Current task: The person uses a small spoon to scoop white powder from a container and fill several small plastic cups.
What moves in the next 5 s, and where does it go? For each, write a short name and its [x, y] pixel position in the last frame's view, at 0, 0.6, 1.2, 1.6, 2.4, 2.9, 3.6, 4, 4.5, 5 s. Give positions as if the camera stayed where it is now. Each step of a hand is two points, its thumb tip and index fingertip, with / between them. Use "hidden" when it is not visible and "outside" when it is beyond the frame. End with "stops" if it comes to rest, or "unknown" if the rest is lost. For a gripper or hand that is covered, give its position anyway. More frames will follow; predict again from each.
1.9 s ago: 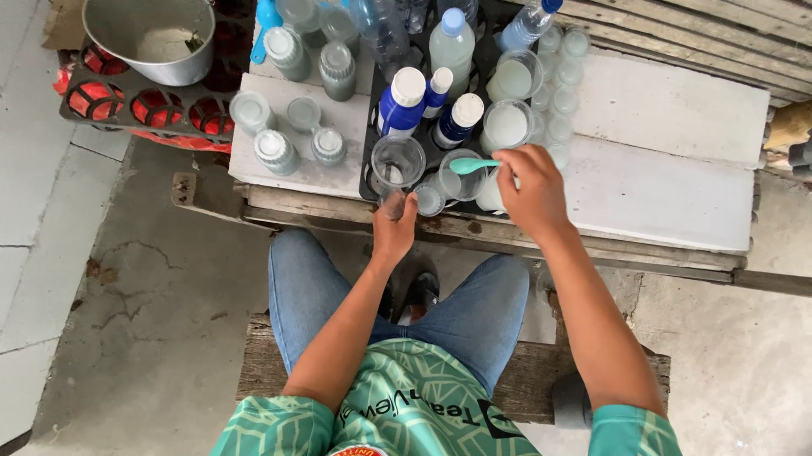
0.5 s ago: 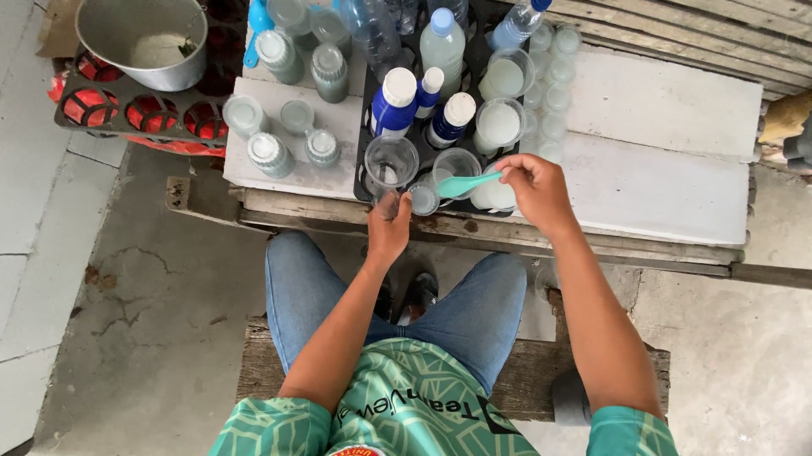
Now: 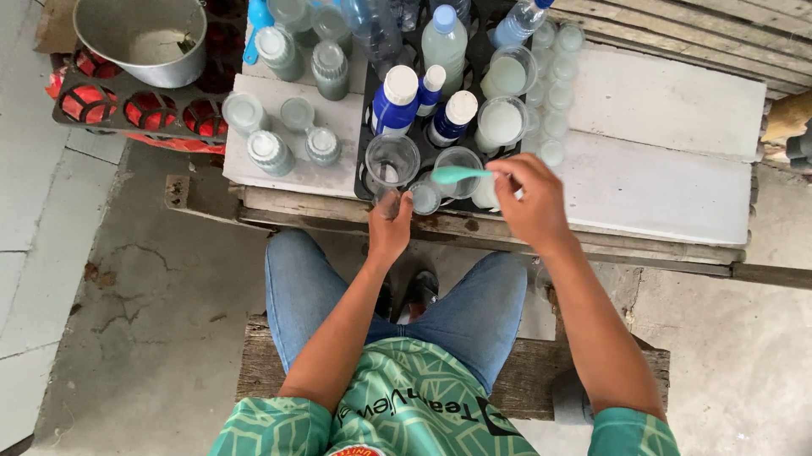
right hand: [496, 174]/[483, 166] [462, 174]/[457, 172] [498, 170]/[486, 166] [514, 167]/[503, 163] [496, 161]/[484, 156] [468, 171]/[457, 174] [516, 164]/[504, 161] [491, 174]/[476, 168] [480, 163]/[468, 158] [465, 171]/[458, 170]

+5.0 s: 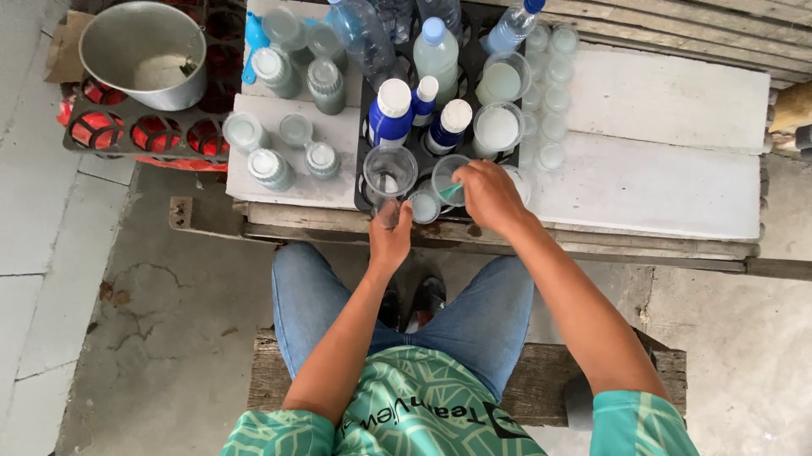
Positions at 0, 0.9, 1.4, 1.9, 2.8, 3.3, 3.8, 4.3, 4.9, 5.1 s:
small teal plastic spoon: [452, 189] [468, 183] [468, 171] [450, 186] [468, 180] [459, 176] [447, 180] [456, 184] [461, 184] [449, 191]
right hand: [463, 180]/[457, 178] [506, 170]/[493, 167] [502, 165]/[489, 160] [459, 180]/[452, 178] [509, 165]/[494, 162] [488, 175]/[472, 169] [459, 177]/[453, 174] [477, 172]/[464, 173] [501, 175]/[485, 170] [480, 186]/[463, 183]

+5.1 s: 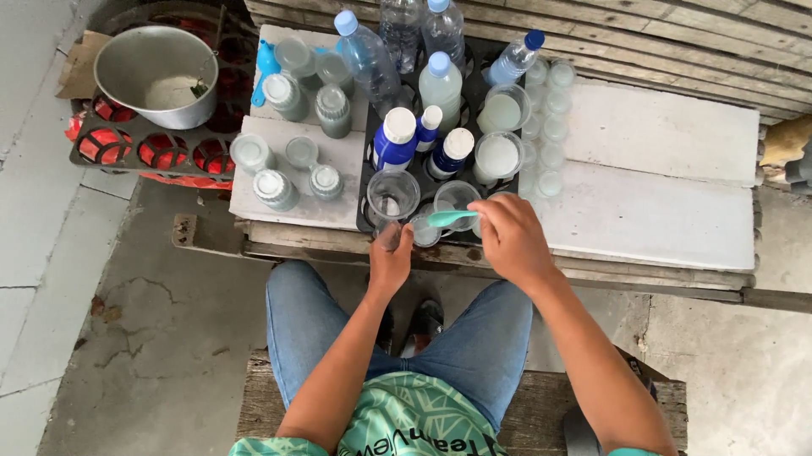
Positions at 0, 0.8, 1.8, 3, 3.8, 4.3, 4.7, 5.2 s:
small teal plastic spoon: [452, 217] [449, 211] [459, 211] [458, 210] [454, 213] [448, 204] [453, 212] [470, 209]
right hand: [482, 213]/[466, 209] [462, 206]/[455, 202] [493, 202]/[476, 199] [481, 196]/[468, 198] [486, 204]/[470, 200] [463, 202]/[453, 200] [467, 201]/[457, 204] [510, 198]/[493, 194]

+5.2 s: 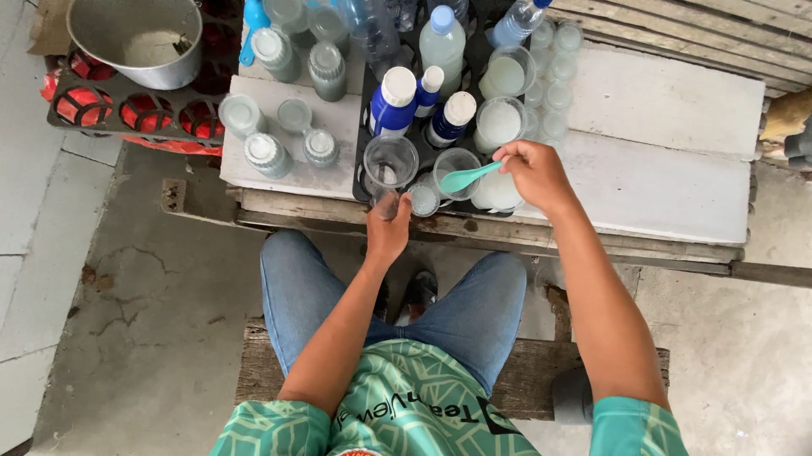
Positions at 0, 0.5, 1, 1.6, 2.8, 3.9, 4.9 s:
small teal plastic spoon: [469, 176] [469, 174] [457, 175] [453, 180] [457, 175] [458, 178] [470, 157]
right hand: [511, 164]/[494, 161] [511, 162]/[497, 159] [493, 166]/[479, 162] [464, 174]/[456, 172] [494, 162]/[478, 159] [483, 164]/[468, 167] [495, 149]/[484, 145]

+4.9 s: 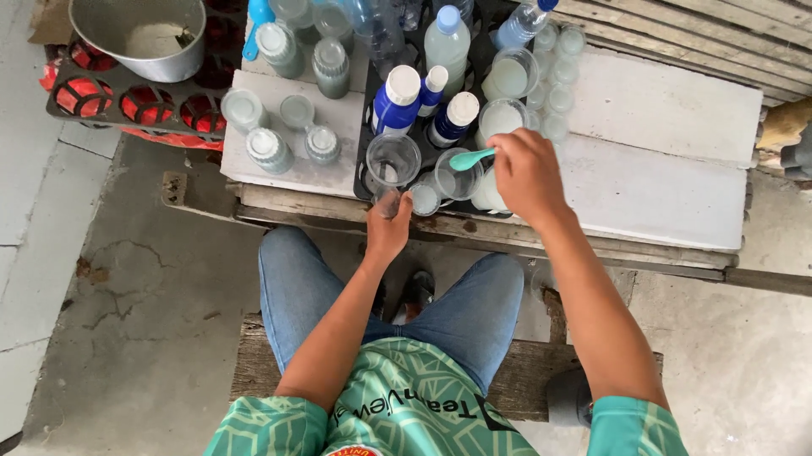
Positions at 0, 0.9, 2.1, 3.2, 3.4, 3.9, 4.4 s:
small teal plastic spoon: [472, 157] [466, 177] [449, 172] [476, 176] [467, 178] [468, 159] [452, 184]
right hand: [498, 150]/[486, 146] [501, 164]/[485, 163] [462, 167]/[455, 167] [516, 166]/[504, 160] [506, 170]/[495, 164] [496, 156]/[486, 150] [461, 174]/[455, 174]

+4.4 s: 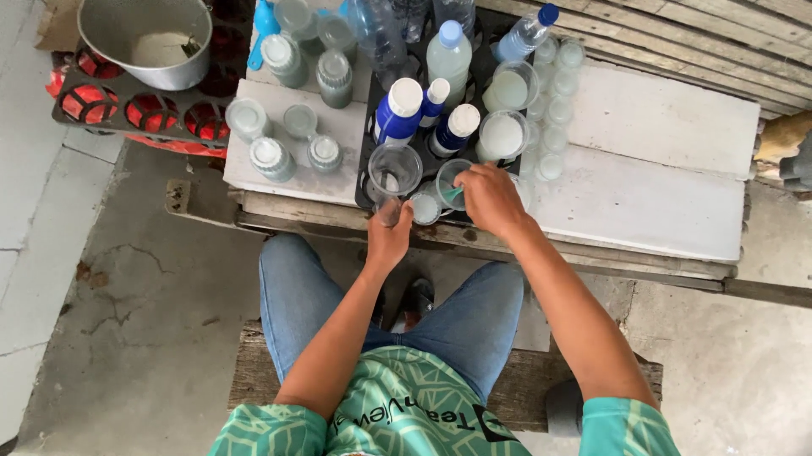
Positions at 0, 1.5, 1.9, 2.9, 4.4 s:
right hand: [463, 183]/[457, 182] [464, 180]/[455, 181] [476, 179]/[464, 180] [496, 176]/[480, 173] [509, 180]/[495, 174]

